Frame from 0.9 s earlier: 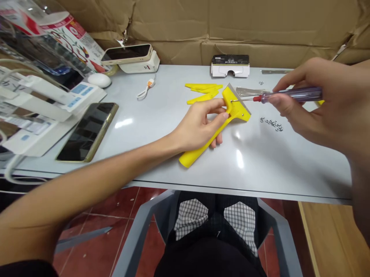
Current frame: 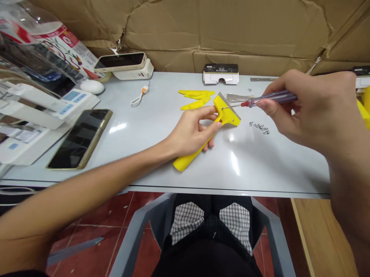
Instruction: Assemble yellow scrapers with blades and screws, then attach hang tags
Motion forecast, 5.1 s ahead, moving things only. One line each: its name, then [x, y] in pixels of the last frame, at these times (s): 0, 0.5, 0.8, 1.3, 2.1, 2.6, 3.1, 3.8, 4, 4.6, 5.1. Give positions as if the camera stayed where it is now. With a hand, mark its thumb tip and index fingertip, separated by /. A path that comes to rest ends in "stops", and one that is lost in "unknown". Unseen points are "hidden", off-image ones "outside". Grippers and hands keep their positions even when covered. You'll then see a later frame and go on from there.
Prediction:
yellow scraper with blade: [211, 133] [213, 132] [213, 132] [215, 131] [215, 138] [213, 138] [213, 138] [213, 138] [212, 138] [219, 137] [220, 138]
clear purple-handled screwdriver: [260, 101] [259, 104] [257, 107] [260, 107] [245, 115] [248, 113] [232, 103] [249, 111] [246, 102] [243, 99] [237, 108]
left hand: [224, 123]/[229, 117] [225, 124]/[227, 117] [225, 124]/[228, 116] [226, 125]/[226, 121] [221, 122]/[215, 132] unknown
right hand: [260, 103]/[264, 102] [262, 110]/[257, 103] [257, 108]/[256, 110] [259, 111]/[254, 110] [245, 112]/[249, 115] [247, 109]/[250, 114] [250, 107]/[251, 112] [252, 110]/[248, 113] [252, 108]/[248, 112] [251, 99]/[247, 103] [243, 110]/[238, 111]

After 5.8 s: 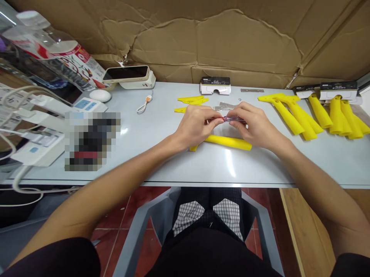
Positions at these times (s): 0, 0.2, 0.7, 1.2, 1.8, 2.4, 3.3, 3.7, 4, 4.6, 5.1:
yellow scraper with blade: [215, 139] [215, 140] [215, 140] [214, 138] [207, 129] [207, 123] [209, 126] stops
clear purple-handled screwdriver: [229, 119] [229, 120] [230, 117] [247, 104] [244, 111] [247, 107] [246, 110] [245, 110] [244, 113] [244, 115] [243, 117]
left hand: [222, 120]/[222, 124] [223, 122]/[222, 126] [223, 117]/[217, 106] [231, 147]/[221, 151] [213, 131]/[200, 131] [217, 119]/[220, 110] [220, 120]/[222, 107] [221, 121]/[224, 109] [220, 122]/[224, 111] [224, 124]/[226, 115] [224, 123]/[225, 115]
right hand: [232, 121]/[224, 121] [231, 123]/[223, 123] [230, 119]/[224, 119] [242, 107]/[238, 106] [240, 113]/[235, 111] [243, 110]/[238, 109] [238, 111]/[236, 110] [237, 112]/[235, 112] [237, 114]/[231, 115] [236, 115]/[233, 120] [238, 120]/[236, 119]

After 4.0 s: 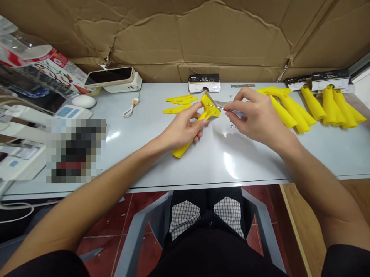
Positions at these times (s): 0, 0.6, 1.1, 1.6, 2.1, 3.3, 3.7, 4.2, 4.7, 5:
yellow scraper with blade: [197, 125] [198, 127] [197, 126] [196, 125] [198, 124] [199, 126] [200, 130] [202, 124] [206, 128] [206, 129]
clear purple-handled screwdriver: [232, 110] [233, 112] [232, 113] [228, 113] [234, 111] [230, 111] [233, 108] [251, 98] [248, 103] [247, 104]
left hand: [210, 121]/[214, 109] [213, 123]/[215, 113] [213, 121]/[214, 113] [212, 120]/[213, 113] [210, 121]/[213, 112] [211, 124]/[212, 115] [210, 117]/[215, 109] [206, 113]/[210, 110] [209, 115]/[212, 110] [210, 116]/[212, 111]
right hand: [225, 112]/[220, 113] [224, 113]/[222, 117] [227, 117]/[225, 117] [230, 115]/[219, 115] [227, 115]/[222, 114] [220, 113]/[227, 114] [229, 111]/[228, 111] [248, 99]/[244, 96] [245, 103]/[245, 103] [243, 104]/[243, 104]

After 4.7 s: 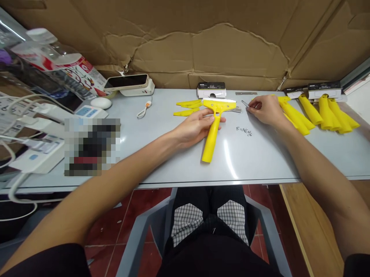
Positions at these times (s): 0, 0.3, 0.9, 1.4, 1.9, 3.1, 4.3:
yellow scraper with blade: [214, 129] [215, 129] [219, 128] [220, 126] [221, 125] [221, 126] [253, 96]
black and white hang tag card: [211, 89] [211, 89] [211, 89] [211, 89] [211, 89] hidden [222, 123]
left hand: [218, 117]/[220, 113] [219, 118]/[220, 114] [221, 120]/[221, 113] [217, 117]/[214, 109] [187, 102]/[188, 101] unknown
right hand: [249, 109]/[248, 109] [247, 110]/[247, 110] [236, 108]/[236, 115] [212, 142]/[221, 137] [213, 142]/[216, 129] [213, 142]/[218, 130] [237, 97]/[249, 98]

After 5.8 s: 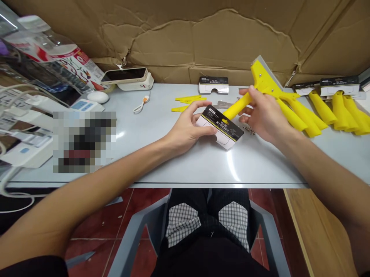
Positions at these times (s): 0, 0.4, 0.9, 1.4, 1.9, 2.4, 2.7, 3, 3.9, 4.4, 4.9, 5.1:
yellow scraper with blade: [246, 100] [245, 96] [230, 111] [225, 122] [214, 141] [209, 138] [216, 134] [217, 134] [224, 136] [219, 140] [213, 139] [215, 138]
black and white hang tag card: [220, 127] [220, 124] [221, 126] [222, 132] [218, 124] [211, 114] [208, 109] [204, 107] [209, 118] [214, 118] [216, 118] [215, 115]
left hand: [220, 132]/[211, 104] [220, 129]/[212, 110] [220, 132]/[213, 109] [221, 136]/[218, 107] [219, 129]/[212, 96] [211, 119]/[199, 103] [208, 114]/[192, 103] [206, 113]/[193, 99] [212, 126]/[216, 123] [211, 129]/[219, 124] [211, 130]/[219, 122] [211, 131]/[218, 120]
right hand: [241, 83]/[241, 95] [246, 79]/[250, 91] [231, 95]/[238, 101] [240, 89]/[249, 95] [226, 108]/[231, 107] [229, 100]/[230, 100] [213, 136]/[212, 117] [216, 146]/[211, 133] [223, 139]/[216, 123] [219, 135]/[217, 127] [223, 128]/[220, 123] [224, 129]/[219, 122]

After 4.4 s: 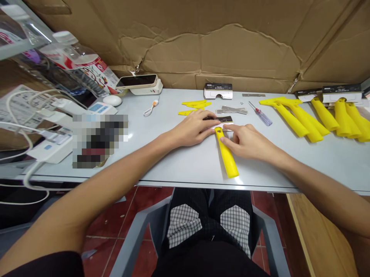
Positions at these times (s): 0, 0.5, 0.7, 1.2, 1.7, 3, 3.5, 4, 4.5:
yellow scraper with blade: [223, 143] [217, 143] [219, 141] [219, 141] [213, 143] [213, 143] [213, 143] [212, 145] hidden
black and white hang tag card: [218, 123] [220, 122] [219, 120] [218, 120] [218, 122] [218, 122] [218, 122] [216, 121] [214, 133]
left hand: [215, 132]/[223, 128] [215, 134]/[223, 127] [214, 135]/[222, 124] [208, 116]/[210, 111] [201, 143]/[205, 140] [202, 149]/[203, 131] [200, 149]/[204, 143] [200, 150]/[205, 144] [195, 151]/[205, 144]
right hand: [222, 139]/[220, 131] [226, 133]/[223, 127] [227, 133]/[223, 127] [232, 127]/[226, 129] [227, 144]/[223, 150] [228, 155]/[233, 136] [233, 154]/[231, 146] [208, 133]/[213, 128] [224, 143]/[215, 142]

